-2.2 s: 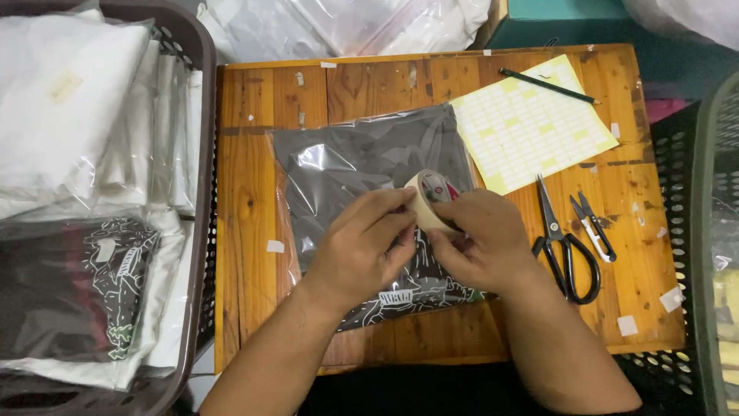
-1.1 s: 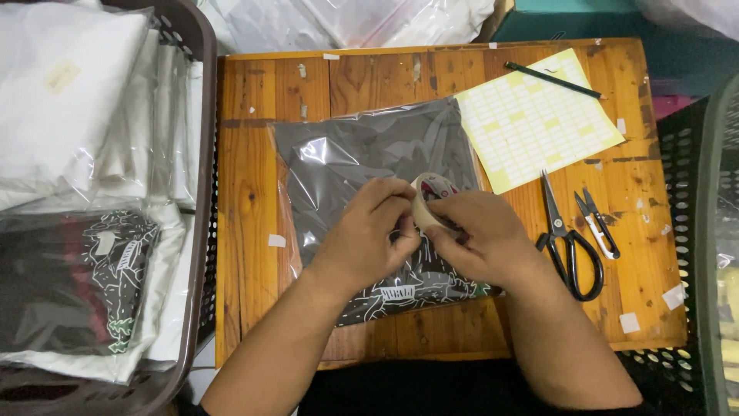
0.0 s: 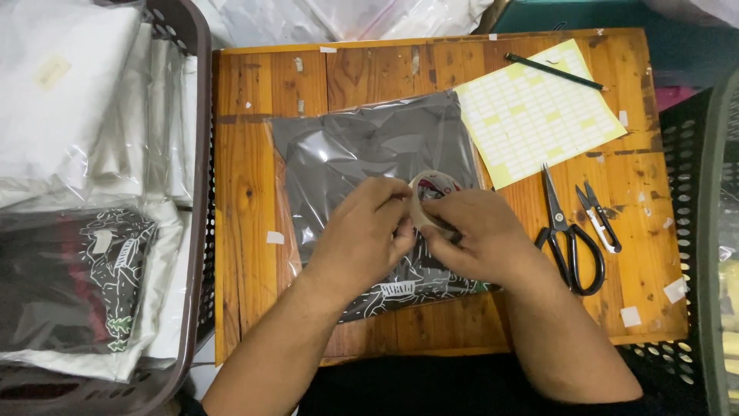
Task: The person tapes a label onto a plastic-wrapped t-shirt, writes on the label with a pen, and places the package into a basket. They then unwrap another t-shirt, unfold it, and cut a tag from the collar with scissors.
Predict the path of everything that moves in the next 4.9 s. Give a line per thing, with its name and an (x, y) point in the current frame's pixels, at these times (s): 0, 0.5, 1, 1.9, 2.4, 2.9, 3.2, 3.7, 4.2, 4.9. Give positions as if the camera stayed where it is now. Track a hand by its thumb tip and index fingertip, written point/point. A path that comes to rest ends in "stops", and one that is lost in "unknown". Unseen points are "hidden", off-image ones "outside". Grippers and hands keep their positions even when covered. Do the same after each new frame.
roll of masking tape: (434, 202) (432, 207) (430, 208) (428, 217) (430, 196) (419, 196) (417, 194) (410, 213) (443, 228) (430, 255)
small black and white thread snips: (598, 218) (598, 218) (598, 218) (598, 218) (598, 218) (598, 218) (598, 218) (598, 218) (598, 218) (622, 196)
left hand: (411, 217)/(403, 220) (407, 224)/(405, 220) (407, 225)/(407, 216) (410, 216)/(403, 217) (416, 208)/(414, 196) (399, 187)/(398, 190) (390, 183)/(386, 190) (381, 181)/(382, 190) (420, 212)/(419, 210) (412, 221)/(412, 222)
right hand: (423, 229)/(421, 215) (424, 235)/(420, 221) (432, 231)/(425, 217) (433, 232)/(416, 220) (430, 219)/(428, 203) (426, 222)/(424, 207) (426, 226)/(424, 211) (420, 255)/(413, 225) (512, 219)/(524, 199) (617, 212)/(620, 203)

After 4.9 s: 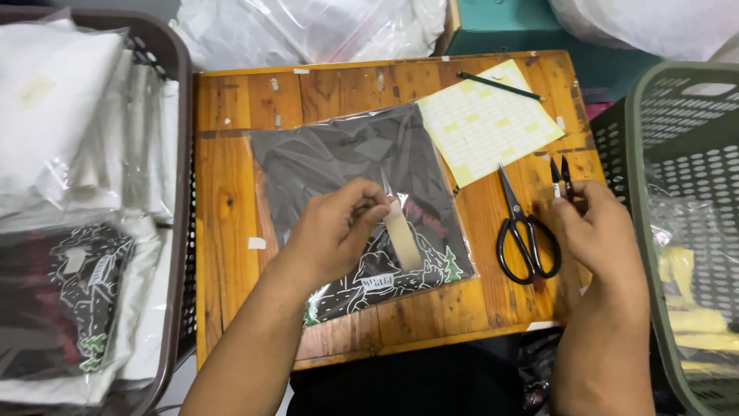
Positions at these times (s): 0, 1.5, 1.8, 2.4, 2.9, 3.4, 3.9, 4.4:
roll of masking tape: (402, 238) (393, 228) (393, 230) (376, 220) (379, 218) (381, 219) (379, 226) (371, 202)
small black and white thread snips: (562, 185) (451, 150) (452, 152) (442, 171) (428, 179) (419, 183) (413, 186) (399, 171)
small masking tape label: hidden hidden hidden hidden hidden hidden (388, 165) (330, 123)
left hand: (384, 207)/(385, 211) (412, 232)/(407, 190) (412, 238)/(411, 187) (395, 230)/(385, 167) (399, 234)/(387, 170) (402, 235)/(390, 170) (402, 243)/(393, 172) (390, 211)/(343, 129)
right hand: (561, 200)/(563, 193) (410, 171)/(414, 173) (409, 170)/(413, 171) (444, 176)/(425, 182) (425, 198)/(414, 191) (415, 201)/(406, 196) (406, 200)/(400, 197) (378, 269)/(374, 170)

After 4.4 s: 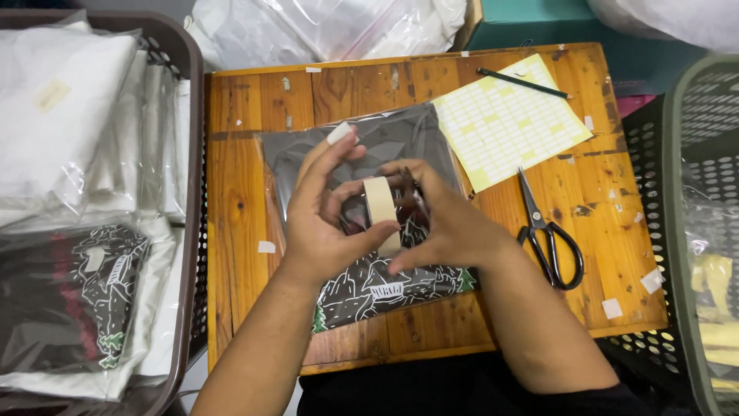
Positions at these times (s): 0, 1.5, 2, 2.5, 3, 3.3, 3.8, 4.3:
roll of masking tape: (382, 215) (594, 178) stops
small black and white thread snips: (410, 191) (495, 191) (488, 193) (463, 207) (453, 215) (442, 217) (446, 209) (449, 215)
small masking tape label: (339, 133) (389, 220) (416, 214) (416, 223) (410, 233) stops
left hand: (402, 226)/(353, 138) (401, 242)/(373, 239) (412, 224)/(401, 225) (425, 235)/(408, 212) (397, 234)/(401, 213) (399, 232)/(404, 216) (386, 233)/(393, 234) (395, 246)/(393, 238)
right hand: (389, 283)/(387, 177) (437, 215)/(473, 213) (427, 214)/(468, 212) (411, 225)/(452, 226) (418, 229)/(445, 233) (418, 228)/(433, 228) (422, 228)/(438, 225) (419, 227)/(440, 227)

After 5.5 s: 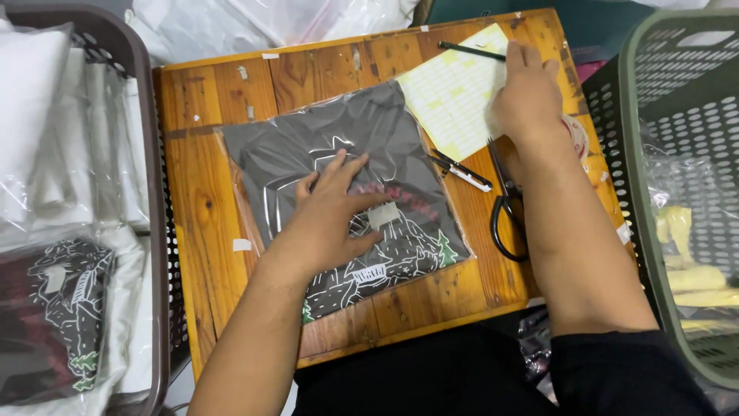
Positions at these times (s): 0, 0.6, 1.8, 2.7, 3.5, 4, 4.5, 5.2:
dark gray printed t-shirt in clear plastic bag: (344, 196) (344, 196) (333, 222) stops
dark green pencil: (479, 52) (504, 84) (448, 161) (405, 187) (399, 188) (390, 194) (392, 194) (407, 183)
left hand: (377, 239)/(389, 202) (346, 187)/(346, 148) (387, 239)/(393, 190) (365, 237)/(380, 209) stops
right hand: (511, 88)/(516, 40) (481, 155)/(497, 126) (420, 208)/(421, 199) (381, 223)/(377, 219) (376, 223)/(374, 217) (368, 224)/(365, 220) (370, 225)/(368, 219) (382, 216)/(383, 212)

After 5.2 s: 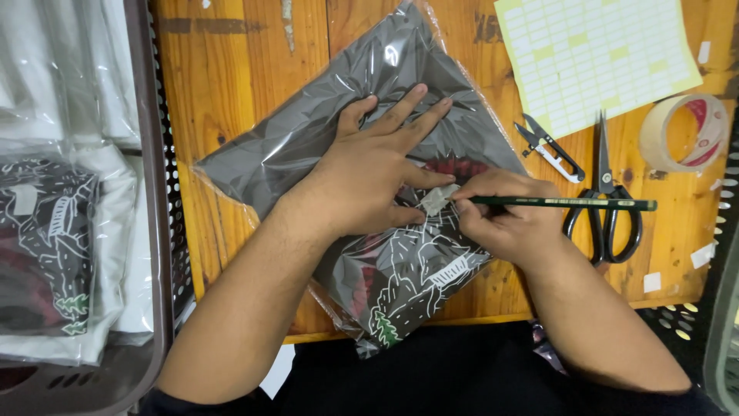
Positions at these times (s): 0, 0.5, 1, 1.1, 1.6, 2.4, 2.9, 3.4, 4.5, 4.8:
dark green pencil: (555, 202) (533, 209) (531, 210) (527, 210) (531, 213) (532, 206) (527, 206) (539, 204) (541, 204) (531, 201)
right hand: (456, 200)/(457, 196) (446, 202)/(445, 197) (452, 200)/(445, 202) (446, 204)/(443, 201) (449, 200)/(447, 196) (448, 200)/(448, 197) (452, 196)/(451, 194) (451, 197)/(451, 194) (455, 193)/(453, 190) (448, 193)/(449, 186)

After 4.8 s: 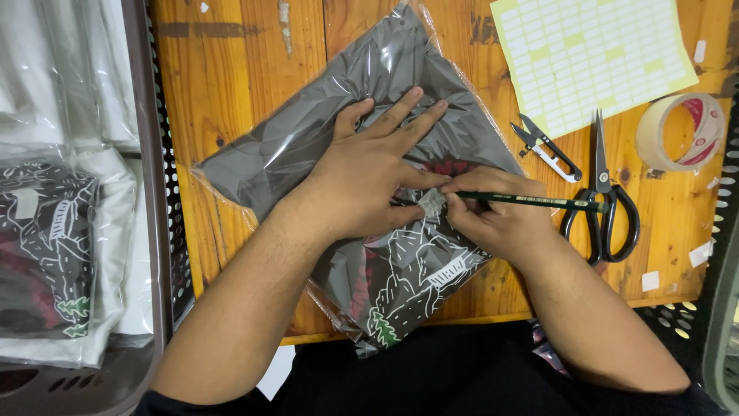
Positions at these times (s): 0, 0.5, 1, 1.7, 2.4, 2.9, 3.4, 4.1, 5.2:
dark gray printed t-shirt in clear plastic bag: (368, 179) (369, 180) (371, 181) (370, 180) (380, 221) (378, 226) outside outside hidden
dark green pencil: (528, 201) (531, 199) (531, 200) (631, 176) (568, 82) hidden hidden (564, 110) (564, 110)
small masking tape label: (432, 201) (432, 201) (432, 201) (432, 201) (432, 201) (443, 209) (97, 331) outside hidden
left hand: (423, 213)/(448, 187) (428, 213)/(449, 188) (426, 215)/(449, 186) (425, 216)/(451, 180) (428, 212)/(415, 206) (318, 305)/(310, 277) outside (57, 409)/outside (618, 331)/(631, 323)
right hand: (446, 193)/(446, 187) (452, 193)/(452, 186) (452, 194)/(451, 189) (524, 175)/(524, 173) (588, 134)/(611, 130) (509, 144)/(518, 137) (157, 109)/(187, 123) (210, 309)/(170, 277) (729, 304)/(688, 267)

